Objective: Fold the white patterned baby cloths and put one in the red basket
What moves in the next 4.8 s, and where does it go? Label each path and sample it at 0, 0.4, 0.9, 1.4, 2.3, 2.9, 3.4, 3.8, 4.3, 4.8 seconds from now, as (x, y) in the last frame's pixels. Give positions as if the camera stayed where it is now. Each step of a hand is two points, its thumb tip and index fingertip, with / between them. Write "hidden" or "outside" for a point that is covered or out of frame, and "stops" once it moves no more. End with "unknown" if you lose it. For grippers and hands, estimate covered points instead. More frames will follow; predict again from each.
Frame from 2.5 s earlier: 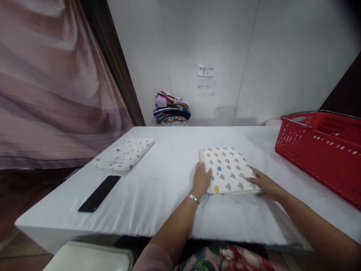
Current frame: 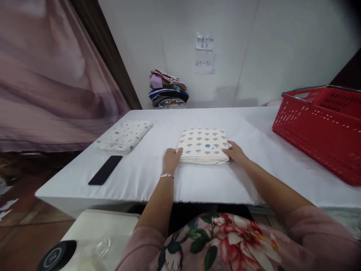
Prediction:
white mushroom-patterned baby cloth: (204, 144) (204, 143) (204, 143) (204, 143) (204, 143) (203, 144) (204, 145) (204, 144) (211, 147) (207, 147)
right hand: (223, 150)/(227, 142) (212, 157)/(208, 155) (212, 159)/(208, 157) (211, 158)/(208, 157) (212, 161)/(207, 160) (203, 150)/(202, 143) (210, 141)/(211, 136) (218, 141)/(221, 136) (226, 140)/(226, 132) (210, 140)/(209, 135)

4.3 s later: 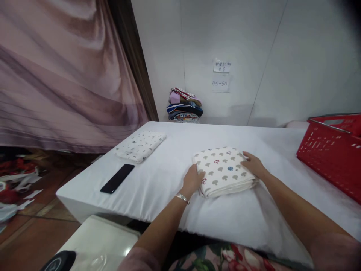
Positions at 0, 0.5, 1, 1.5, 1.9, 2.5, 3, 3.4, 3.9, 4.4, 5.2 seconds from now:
white mushroom-patterned baby cloth: (223, 168) (220, 167) (222, 168) (222, 167) (221, 168) (222, 170) (222, 169) (217, 173) (216, 175) (218, 177) (214, 176)
left hand: (201, 171)/(197, 166) (208, 162)/(203, 155) (201, 163)/(194, 156) (203, 177)/(197, 169) (199, 178)/(194, 169) (200, 176)/(194, 169) (201, 172)/(194, 162) (192, 167)/(190, 163) (193, 168)/(190, 170) (197, 157)/(196, 154) (203, 169)/(201, 162)
right hand: (241, 162)/(241, 153) (223, 160)/(222, 154) (236, 158)/(237, 154) (243, 165)/(244, 161) (241, 166)/(246, 162) (243, 168)/(242, 164) unknown

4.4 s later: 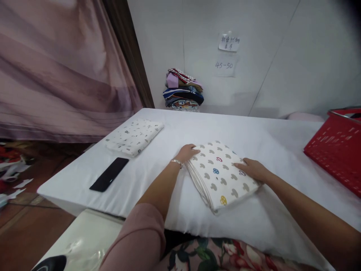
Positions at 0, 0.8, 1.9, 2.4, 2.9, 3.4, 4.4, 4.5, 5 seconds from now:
left hand: (198, 150)/(197, 147) (206, 165)/(203, 156) (184, 156)/(186, 152) (184, 161)/(189, 154) (187, 162)/(192, 157) (185, 161)/(191, 159) (192, 154)/(189, 148) (194, 151)/(192, 146) (210, 157)/(205, 147)
right hand: (235, 163)/(239, 161) (215, 156)/(213, 147) (199, 177)/(201, 175) (201, 176)/(203, 179) (203, 174)/(201, 177) (200, 184)/(198, 183) (240, 173)/(243, 164) (242, 178)/(245, 169) (231, 170)/(231, 157)

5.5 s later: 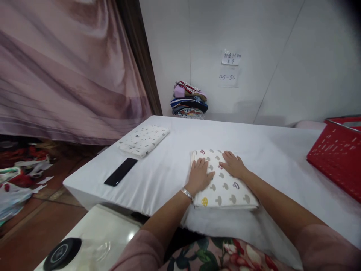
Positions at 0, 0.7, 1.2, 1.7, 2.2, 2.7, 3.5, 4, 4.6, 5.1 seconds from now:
white mushroom-patterned baby cloth: (221, 175) (220, 177) (219, 178) (223, 178) (230, 170) (230, 178) (227, 182) stops
left hand: (214, 174)/(209, 163) (207, 185)/(205, 175) (205, 192)/(207, 182) (205, 192)/(202, 179) (206, 168)/(202, 163) (201, 161)/(199, 154) (211, 156)/(212, 154) (209, 155)/(212, 155) (209, 154)/(209, 155) (208, 154)/(209, 157)
right hand: (221, 163)/(222, 156) (204, 156)/(202, 151) (193, 155)/(194, 154) (212, 154)/(217, 154) (244, 154)/(250, 159) (251, 172)/(256, 177) (231, 154)/(228, 154) (233, 154)/(231, 155) (231, 153)/(227, 153) (239, 157)/(242, 150)

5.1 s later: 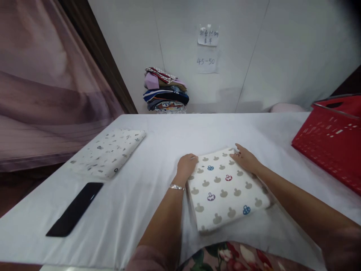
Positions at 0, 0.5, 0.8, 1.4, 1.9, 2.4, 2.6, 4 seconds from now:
white mushroom-patterned baby cloth: (223, 185) (232, 169) (225, 155) (228, 151) (229, 150) stops
left hand: (196, 158)/(198, 160) (203, 165)/(202, 168) (215, 170)/(214, 174) (208, 159)/(208, 159) (212, 161)/(213, 161) (211, 162)/(212, 160) (211, 161)/(212, 160) (202, 145)/(200, 144)
right hand: (231, 155)/(233, 146) (228, 144)/(226, 129) (215, 137)/(211, 129) (219, 165)/(221, 165) (222, 163)/(221, 166) (219, 165)/(219, 165) (219, 164)/(219, 165) (221, 160)/(218, 157)

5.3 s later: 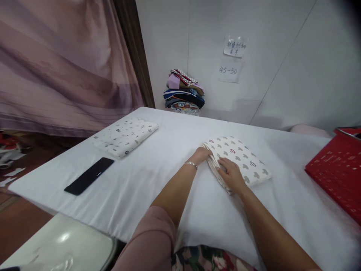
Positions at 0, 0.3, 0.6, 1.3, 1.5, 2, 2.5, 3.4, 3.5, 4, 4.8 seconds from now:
right hand: (218, 167)/(216, 161) (218, 168)/(216, 162) (218, 167)/(216, 162) (221, 167)/(220, 167) stops

